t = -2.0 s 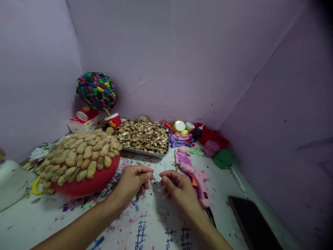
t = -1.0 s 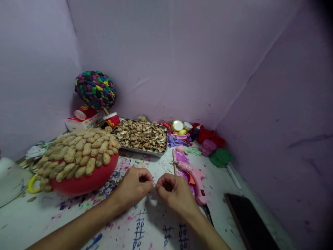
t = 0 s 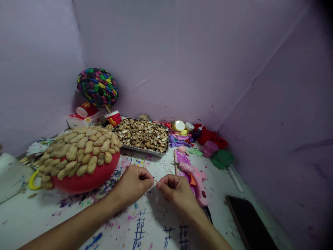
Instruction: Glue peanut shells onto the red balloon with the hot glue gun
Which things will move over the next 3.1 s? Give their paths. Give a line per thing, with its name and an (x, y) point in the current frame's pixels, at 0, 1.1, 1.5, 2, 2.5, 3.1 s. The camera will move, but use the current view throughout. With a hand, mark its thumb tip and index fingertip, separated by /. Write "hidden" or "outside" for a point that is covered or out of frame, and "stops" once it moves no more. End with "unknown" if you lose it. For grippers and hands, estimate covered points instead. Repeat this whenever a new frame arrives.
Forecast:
pink hot glue gun: (195, 176) (195, 176) (195, 176) (195, 176) (196, 174) (182, 165)
peanut shell piece: (155, 181) (157, 181) (157, 181) hidden hidden (147, 175)
left hand: (154, 181)/(153, 187) (151, 172)/(144, 182) (157, 180)/(154, 187) (148, 174)/(146, 180) (186, 214)/(187, 215) (145, 174)/(143, 180)
right hand: (157, 183)/(159, 188) (162, 180)/(163, 185) (162, 181)/(161, 186) (190, 172)/(194, 180) (198, 186)/(203, 193) (172, 181)/(171, 172)

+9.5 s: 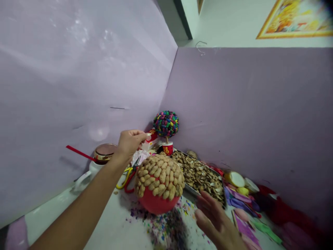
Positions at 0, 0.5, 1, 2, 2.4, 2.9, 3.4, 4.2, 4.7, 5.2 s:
red balloon covered with peanut shells: (159, 183) (167, 194) (185, 213) (185, 215) (186, 215) (190, 219) (193, 219) (190, 216) (181, 205) (183, 210)
left hand: (148, 137)/(147, 140) (165, 148)/(161, 153) (178, 197)/(182, 203) (187, 239)/(188, 230) (190, 244)/(189, 235) (186, 232)/(194, 228) (192, 217)/(193, 185) (185, 195)/(182, 172) (178, 196)/(176, 178) (183, 208)/(180, 186)
right hand: (191, 199)/(194, 188) (181, 199)/(193, 183) (205, 218)/(211, 203) (203, 226)/(212, 206) (204, 227)/(212, 207) (207, 227)/(214, 207) (213, 230)/(214, 203) (226, 231)/(215, 202) (205, 217)/(210, 191) (209, 224)/(212, 196)

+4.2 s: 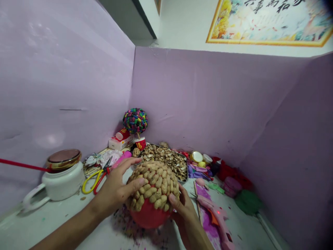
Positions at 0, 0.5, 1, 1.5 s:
red balloon covered with peanut shells: (151, 194) (145, 188) (147, 191) (144, 187)
left hand: (142, 177)/(142, 160) (139, 181)/(139, 167) (143, 188)/(141, 172) (138, 180)/(136, 168)
right hand: (173, 194)/(174, 178) (160, 190)/(170, 170) (163, 194)/(170, 173) (163, 185)/(166, 168)

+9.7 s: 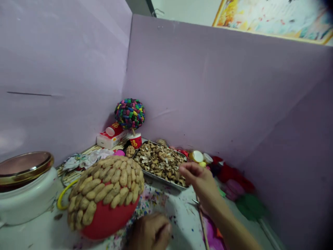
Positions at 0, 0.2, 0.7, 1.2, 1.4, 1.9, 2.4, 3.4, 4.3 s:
peanut shell piece: hidden (188, 220) (181, 229) (177, 237) (180, 241) (181, 249) (178, 249) (179, 231) (180, 236)
left hand: (170, 226)/(169, 238) (174, 225)/(173, 219) (181, 237)/(177, 243) (176, 238)/(174, 246) (180, 243)/outside outside outside (176, 229)/(177, 232) (177, 233)/(176, 247)
right hand: (178, 166)/(177, 170) (190, 210)/(190, 213) (188, 221)/(182, 226) (179, 236)/(181, 243) (180, 240)/(182, 246) outside outside (180, 233)/(177, 232) (180, 232)/(180, 237)

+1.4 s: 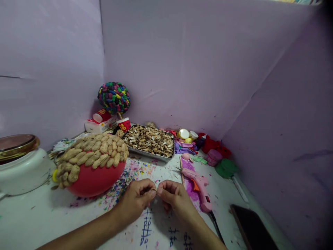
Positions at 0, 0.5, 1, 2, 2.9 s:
left hand: (157, 192)/(155, 198) (158, 198)/(154, 201) (154, 197)/(152, 204) (155, 184)/(156, 187) (155, 186)/(154, 196)
right hand: (156, 189)/(159, 194) (158, 195)/(159, 198) (158, 198)/(157, 201) (157, 186)/(157, 187) (157, 185)/(159, 190)

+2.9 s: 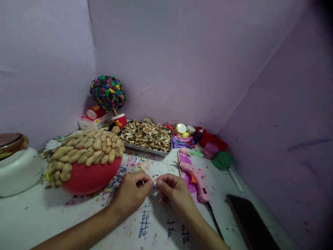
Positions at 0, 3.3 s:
pink hot glue gun: (195, 174) (178, 195)
right hand: (154, 180)/(156, 184) (177, 214)/(176, 217)

